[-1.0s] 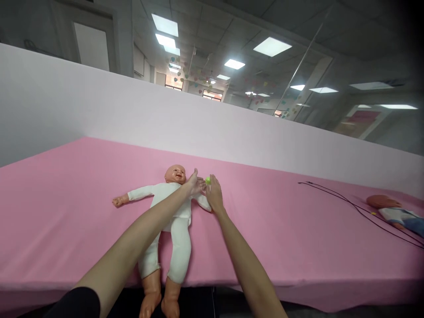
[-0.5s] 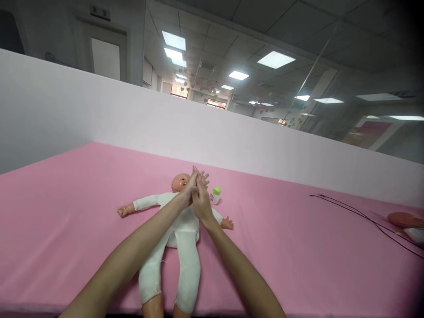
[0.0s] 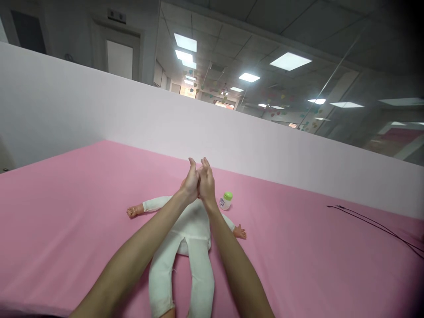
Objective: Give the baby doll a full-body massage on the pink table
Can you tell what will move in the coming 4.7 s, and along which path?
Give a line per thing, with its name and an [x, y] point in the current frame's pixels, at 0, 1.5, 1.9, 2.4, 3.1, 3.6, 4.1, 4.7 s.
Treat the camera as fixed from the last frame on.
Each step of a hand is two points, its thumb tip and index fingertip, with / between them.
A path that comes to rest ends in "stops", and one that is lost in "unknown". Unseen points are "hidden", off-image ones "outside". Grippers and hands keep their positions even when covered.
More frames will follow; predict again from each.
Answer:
right hand: [203, 168]/[201, 160] [197, 180]/[194, 183] [198, 180]/[195, 184] [197, 188]/[198, 182] [195, 198]/[196, 180] [194, 198]/[196, 180] [198, 182]/[197, 179] [213, 213]/[216, 223]

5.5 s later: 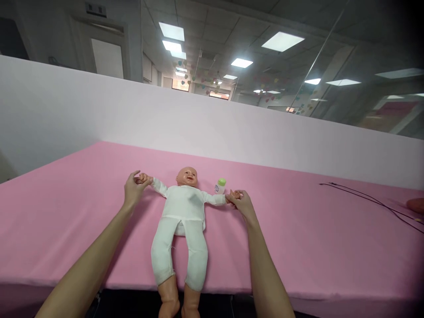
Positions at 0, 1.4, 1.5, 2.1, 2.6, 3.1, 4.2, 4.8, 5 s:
left hand: [151, 179]/[143, 174] [168, 195]/[177, 195] [168, 195]/[177, 194] [166, 193]/[170, 190] [162, 188]/[162, 188] [168, 196]/[178, 193] [168, 194]/[173, 189] [166, 198]/[178, 193] [167, 191]/[169, 188]
right hand: [224, 194]/[233, 194] [203, 204]/[195, 199] [203, 204]/[195, 199] [205, 199]/[205, 191] [208, 194]/[209, 198] [200, 207]/[197, 199] [201, 203]/[200, 195] [199, 208]/[196, 201] [203, 200]/[202, 194]

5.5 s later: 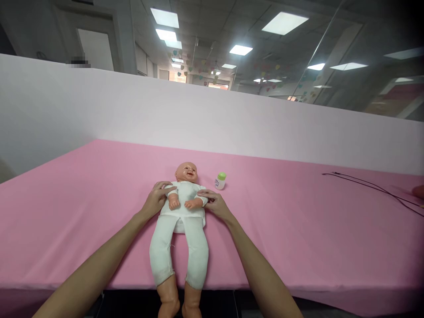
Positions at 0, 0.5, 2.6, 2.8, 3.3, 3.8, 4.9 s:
left hand: [166, 193]/[175, 188] [146, 180]/[129, 174] unknown
right hand: [200, 203]/[197, 195] [227, 183]/[230, 184] [175, 198]/[183, 176] [188, 191]/[194, 177] [196, 201]/[191, 199] [205, 201]/[205, 195] [219, 199]/[222, 196]

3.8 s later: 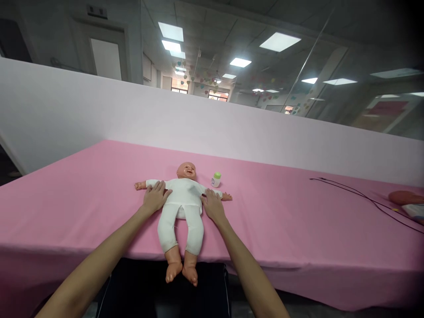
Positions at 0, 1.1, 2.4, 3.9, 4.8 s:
left hand: [169, 192]/[168, 186] [153, 187]/[152, 181] [163, 196]/[162, 194] [170, 174]/[169, 176] [163, 199]/[166, 196]
right hand: [201, 196]/[202, 191] [214, 195]/[216, 193] [208, 201]/[204, 195] [203, 176]/[203, 176] [205, 207]/[203, 200]

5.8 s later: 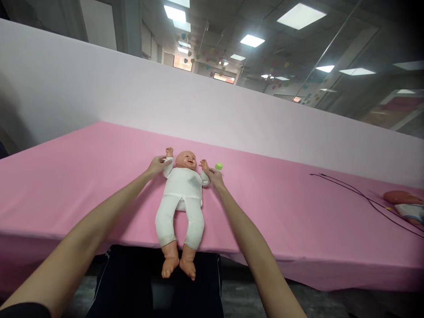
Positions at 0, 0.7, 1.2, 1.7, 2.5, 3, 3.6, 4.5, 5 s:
left hand: [173, 162]/[170, 163] [173, 160]/[170, 163] [171, 159]/[169, 162] [162, 190]/[165, 188] [168, 162]/[167, 161] [160, 186]/[163, 182] [146, 171]/[141, 172] unknown
right hand: [203, 167]/[202, 170] [204, 167]/[203, 168] [203, 166]/[202, 170] [206, 197]/[203, 189] [205, 173]/[204, 172] [208, 194]/[207, 185] [226, 182]/[229, 188] [217, 173]/[216, 163] [197, 173]/[199, 157]

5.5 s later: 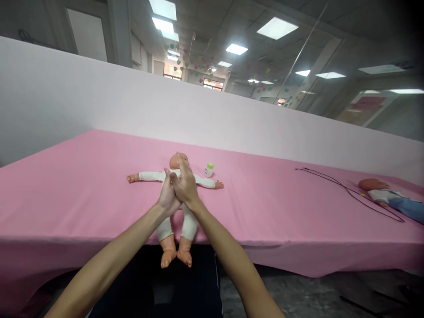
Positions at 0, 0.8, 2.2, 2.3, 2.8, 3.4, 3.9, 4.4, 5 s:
left hand: [162, 163]/[189, 163] [182, 183]/[178, 175] [179, 176]/[171, 170] [176, 178]/[168, 171] [187, 184]/[181, 177] [176, 187]/[168, 179] [186, 178]/[178, 171] [175, 188]/[166, 180] [185, 177]/[176, 170]

